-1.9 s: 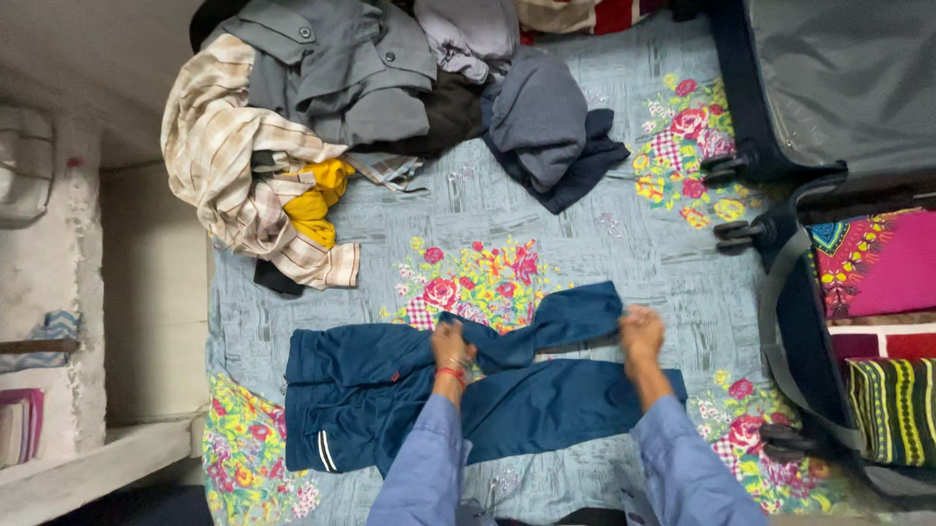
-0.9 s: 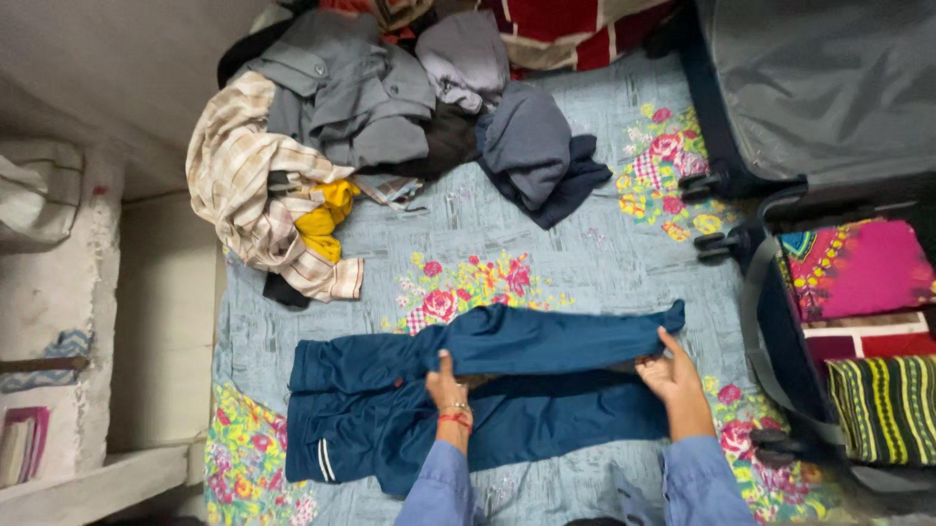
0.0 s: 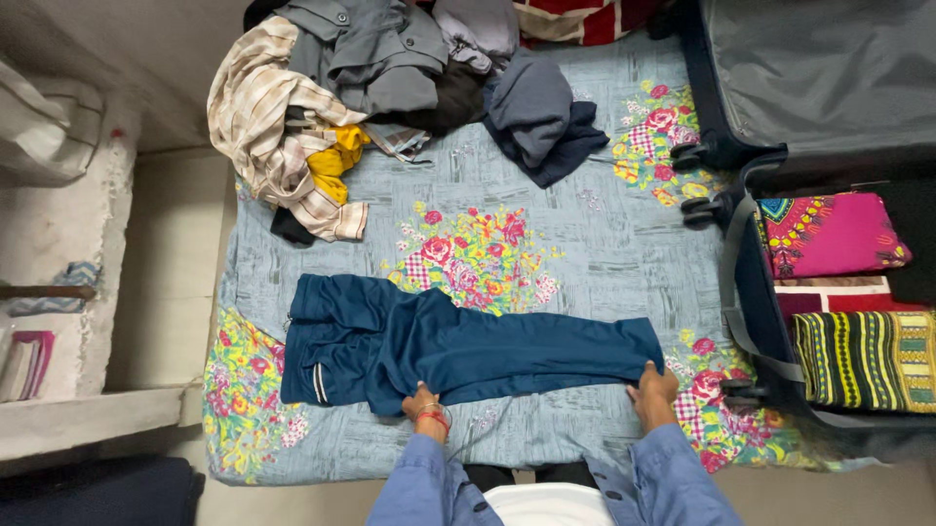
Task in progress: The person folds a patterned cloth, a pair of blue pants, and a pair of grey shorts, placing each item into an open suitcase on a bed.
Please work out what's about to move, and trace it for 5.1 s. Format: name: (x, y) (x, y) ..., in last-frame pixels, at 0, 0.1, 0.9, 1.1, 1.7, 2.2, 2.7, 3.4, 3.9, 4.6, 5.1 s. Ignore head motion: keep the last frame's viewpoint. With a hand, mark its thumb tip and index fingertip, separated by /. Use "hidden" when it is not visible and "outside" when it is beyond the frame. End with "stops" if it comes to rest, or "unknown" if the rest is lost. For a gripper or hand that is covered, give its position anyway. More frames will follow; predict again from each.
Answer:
blue track pants: (465, 348) (467, 349) (471, 347) (471, 348) (460, 321) (462, 318) (488, 322) (493, 329) (491, 333) (491, 333) (474, 326)
left hand: (415, 372)/(419, 390) (407, 380)/(418, 396) (454, 369)/(455, 380) (449, 365)/(448, 374) (431, 320)/(426, 330) (450, 306)/(445, 315) (481, 361)/(458, 360) (484, 366)/(485, 371) (433, 365)/(440, 364) (337, 350)/(347, 347) (334, 335)/(342, 330)
right hand: (649, 358)/(654, 362) (652, 360)/(656, 363) (649, 344)/(648, 352) (651, 342)/(652, 350) (710, 304)/(715, 302) (712, 315)/(717, 310) (690, 343)/(705, 344) (647, 350)/(664, 335) (523, 342)/(524, 332) (381, 357)/(385, 346) (347, 314)/(354, 287)

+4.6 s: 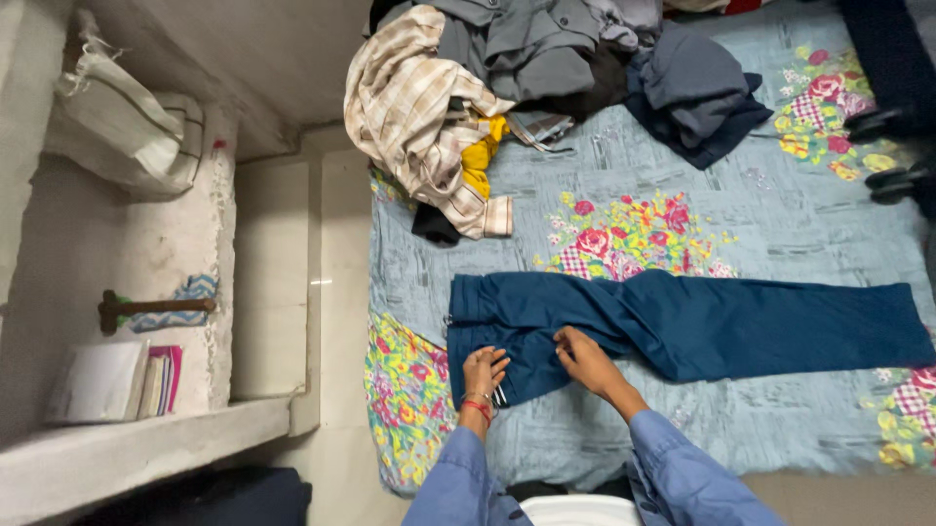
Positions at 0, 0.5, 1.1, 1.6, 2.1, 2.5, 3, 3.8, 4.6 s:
blue track pants: (665, 324) (649, 314) (615, 304) (620, 312) (626, 314) (627, 316) (619, 309) (612, 305) (622, 316)
left hand: (488, 347)/(493, 343) (478, 331)/(483, 327) (458, 303)/(467, 299) (425, 317)/(438, 323) (418, 306)/(412, 321) (455, 317)/(450, 330) (437, 302)/(436, 312) (428, 290)/(426, 301) (444, 338)/(433, 349)
right hand: (558, 351)/(557, 340) (513, 309)/(515, 280) (458, 279)/(450, 258) (474, 337)/(473, 320) (559, 335)/(567, 322) (563, 331)/(575, 307) (574, 325)/(586, 328) (610, 307)/(617, 306) (599, 349)/(594, 340)

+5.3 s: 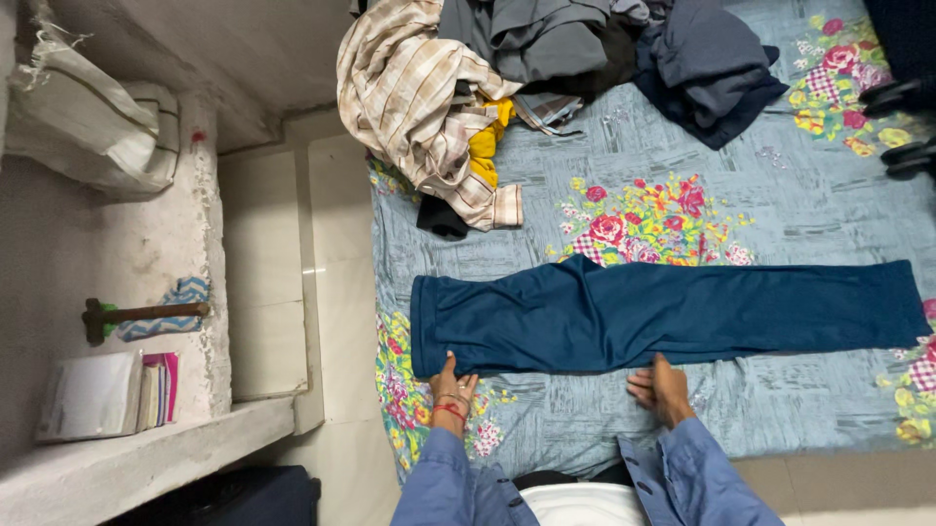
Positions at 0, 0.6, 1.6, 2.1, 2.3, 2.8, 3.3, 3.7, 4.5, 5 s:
blue track pants: (643, 313) (625, 316) (626, 254) (630, 322) (635, 324) (633, 326) (620, 330) (612, 330) (619, 329) (619, 329)
left hand: (450, 350)/(447, 359) (391, 335)/(396, 325) (453, 328)/(439, 326) (468, 397)/(458, 400) (451, 374)/(435, 372) (459, 324)/(437, 315) (429, 330)/(416, 339) (436, 370)/(415, 378) (644, 383)/(635, 365) (712, 368)/(699, 343)
right hand: (656, 349)/(636, 367) (737, 299)/(735, 324) (801, 261)/(797, 259) (746, 333)/(765, 340) (690, 345)/(710, 321) (583, 384)/(578, 369) (575, 395)/(573, 381) (582, 389)/(582, 386) (729, 379)/(729, 373) (815, 340)/(809, 354)

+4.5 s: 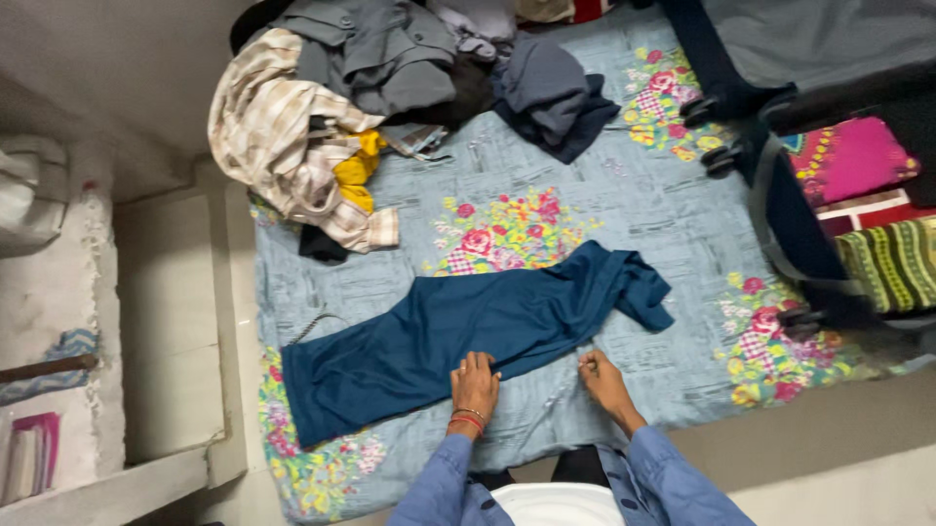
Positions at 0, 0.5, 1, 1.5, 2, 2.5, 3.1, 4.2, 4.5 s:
blue track pants: (480, 329) (480, 329) (482, 318) (505, 314) (505, 316) (508, 319) (510, 317) (504, 322) (515, 306)
left hand: (499, 374)/(490, 358) (560, 355)/(546, 332) (546, 352)/(542, 331) (547, 348)/(542, 329) (564, 333)/(555, 320) (567, 336)/(554, 323) (571, 350)/(565, 332) (553, 266)/(549, 250) (609, 278)/(593, 261)
right hand: (578, 363)/(580, 359) (656, 321)/(658, 336) (631, 288)/(638, 293) (740, 256)/(740, 253) (692, 259)/(702, 256) (703, 271)/(711, 264) (708, 259)/(715, 255) (677, 246)/(692, 245) (684, 241)/(681, 241)

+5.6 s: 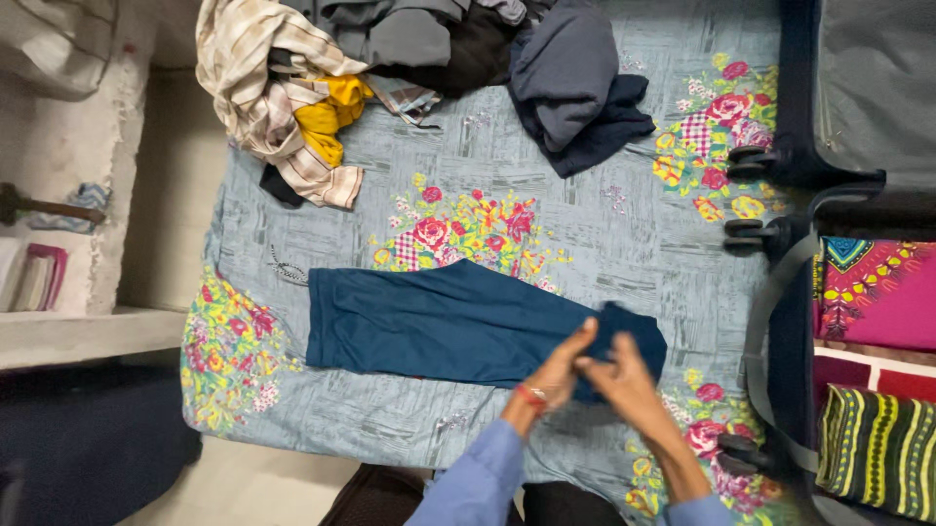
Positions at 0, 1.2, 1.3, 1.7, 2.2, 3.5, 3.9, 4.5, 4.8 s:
blue track pants: (475, 324) (445, 321) (444, 321) (448, 325) (435, 322) (442, 329) (439, 325) (439, 318) (439, 318)
left hand: (590, 326)/(595, 324) (356, 311)/(380, 315) (344, 305)/(368, 308) (349, 320)/(333, 309) (366, 335)/(358, 317) (555, 394)/(549, 402) (543, 386)/(544, 401) (363, 308)/(337, 292) (345, 307)/(317, 302)
right hand: (579, 360)/(601, 344) (490, 388)/(505, 367) (474, 384)/(491, 372) (468, 387)/(490, 375) (502, 399)/(499, 391) (553, 286)/(558, 282) (543, 291)/(561, 275) (440, 344)/(459, 312) (390, 342)/(407, 309)

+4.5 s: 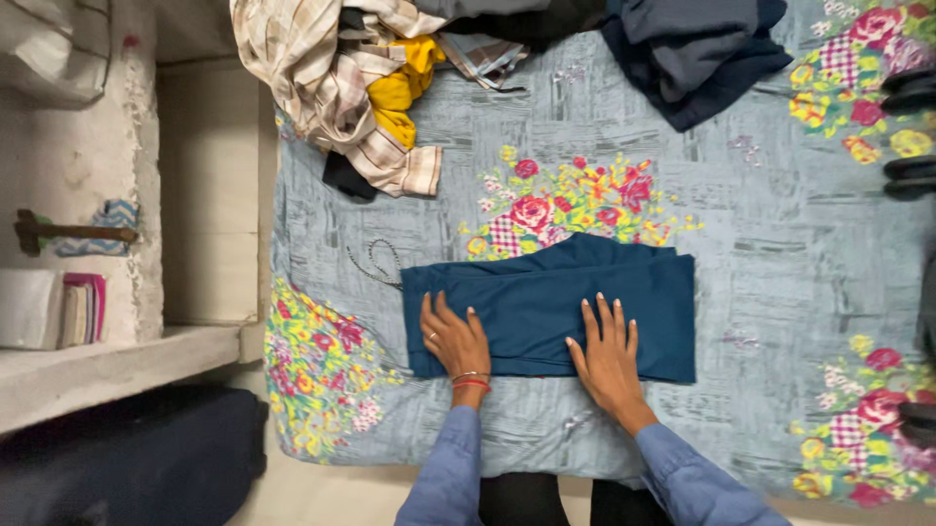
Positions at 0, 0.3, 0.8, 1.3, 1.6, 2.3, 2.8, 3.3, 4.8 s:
left hand: (471, 308)/(440, 293) (443, 308)/(411, 306) (402, 311)/(400, 311) (381, 284)/(392, 259) (390, 282)/(391, 267) (376, 306)/(385, 311) (412, 308)/(423, 309) (458, 321)/(461, 327) (441, 307)/(387, 297)
right hand: (569, 341)/(587, 302) (511, 344)/(526, 305) (458, 338)/(473, 303) (387, 307)/(432, 273) (426, 297)/(447, 275) (403, 303)/(430, 276) (453, 302)/(459, 274) (450, 303)/(459, 272) (491, 314)/(481, 302)

